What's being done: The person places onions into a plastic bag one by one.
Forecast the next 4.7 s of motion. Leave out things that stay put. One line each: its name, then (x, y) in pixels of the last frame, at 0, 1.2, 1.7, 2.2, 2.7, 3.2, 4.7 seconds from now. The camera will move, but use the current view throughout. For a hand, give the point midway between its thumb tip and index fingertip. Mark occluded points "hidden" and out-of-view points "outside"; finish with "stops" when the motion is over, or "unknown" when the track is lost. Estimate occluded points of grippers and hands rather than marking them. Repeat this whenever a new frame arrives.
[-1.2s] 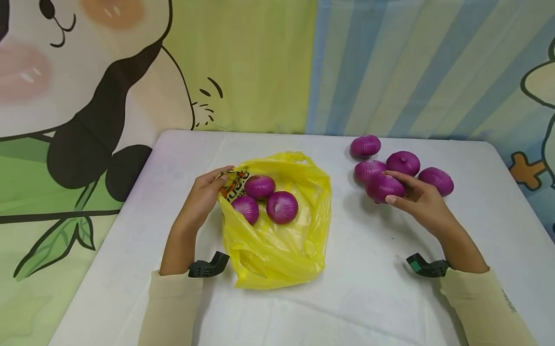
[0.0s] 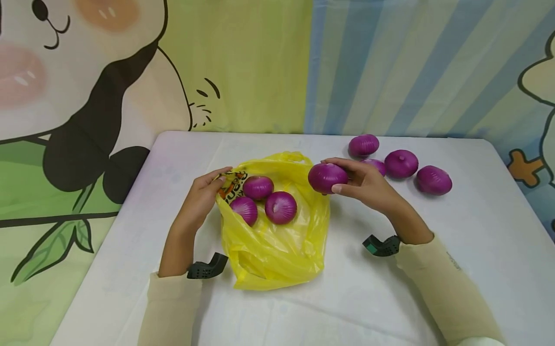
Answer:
purple onion: (327, 178) (274, 177) (261, 183) (272, 232) stops
right hand: (326, 175) (271, 173) (257, 180) (259, 179) (264, 178) (277, 178) (370, 153)

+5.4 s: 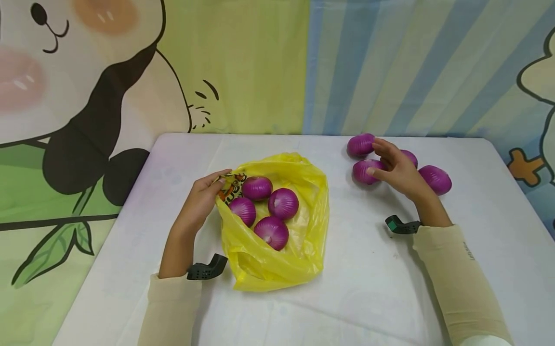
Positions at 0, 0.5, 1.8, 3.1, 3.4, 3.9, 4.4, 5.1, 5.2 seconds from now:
purple onion: (368, 172) (368, 172) (357, 166) (311, 166) (292, 170) (271, 178) (264, 201) (269, 205) (269, 205)
right hand: (370, 153) (365, 160) (354, 160) (308, 159) (288, 163) (265, 173) (256, 188) (268, 186) (271, 186)

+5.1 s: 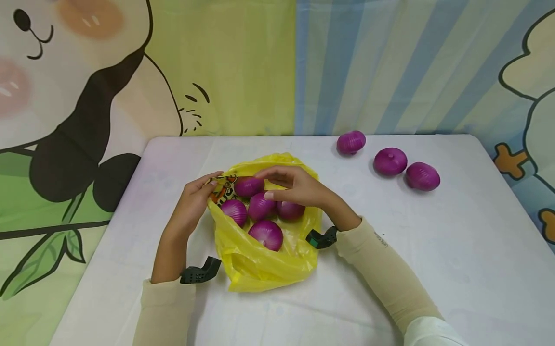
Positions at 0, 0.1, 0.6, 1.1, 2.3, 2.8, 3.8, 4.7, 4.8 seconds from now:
purple onion: (422, 176) (422, 176) (422, 176) (422, 176) (422, 176) (422, 176) (423, 176) (409, 170) (400, 170)
right hand: (260, 187) (263, 186) (276, 183) (295, 179) (401, 171) (443, 161) (418, 168) (402, 163) (395, 163)

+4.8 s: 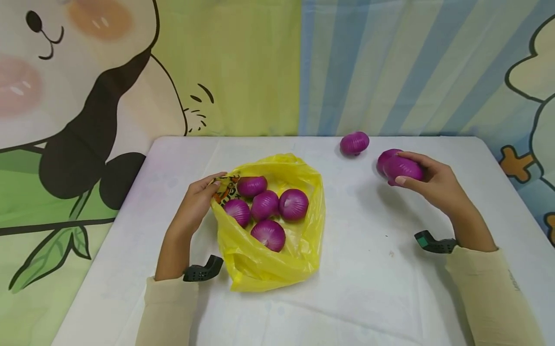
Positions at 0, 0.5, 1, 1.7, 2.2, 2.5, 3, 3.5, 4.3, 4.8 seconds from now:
purple onion: (403, 171) (375, 171) (343, 174) (300, 169) (276, 166) (266, 174) (267, 178) (280, 181) stops
right hand: (399, 165) (369, 167) (336, 171) (292, 167) (267, 164) (255, 173) (255, 177) (269, 167) (299, 161) (329, 157)

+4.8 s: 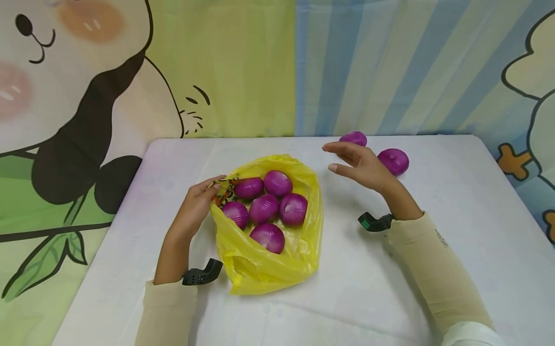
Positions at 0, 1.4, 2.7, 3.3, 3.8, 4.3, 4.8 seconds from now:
purple onion: (393, 161) (400, 160) (387, 151) (366, 158) (348, 161) (320, 165) (287, 172)
right hand: (326, 157) (414, 142) (383, 146) (362, 155) (344, 160) (315, 166) (280, 172)

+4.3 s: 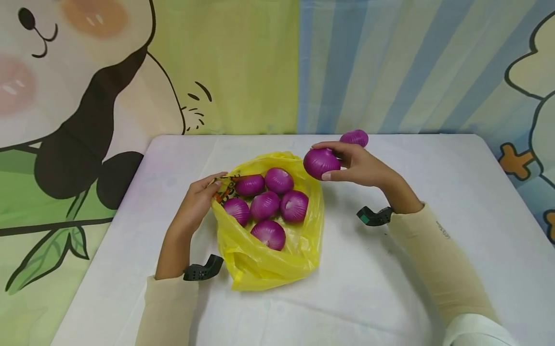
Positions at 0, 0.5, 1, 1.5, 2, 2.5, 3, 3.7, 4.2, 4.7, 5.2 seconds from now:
purple onion: (322, 163) (289, 170) (253, 182) (250, 192) stops
purple onion: (354, 139) (354, 139) (354, 139) (354, 139) (354, 139) (354, 139) (354, 139) (354, 139) (354, 139) (352, 141) (344, 145)
right hand: (317, 164) (282, 170) (245, 182) (247, 177) (258, 170) (275, 162) (300, 147) (340, 123) (363, 121) (357, 130) (340, 140)

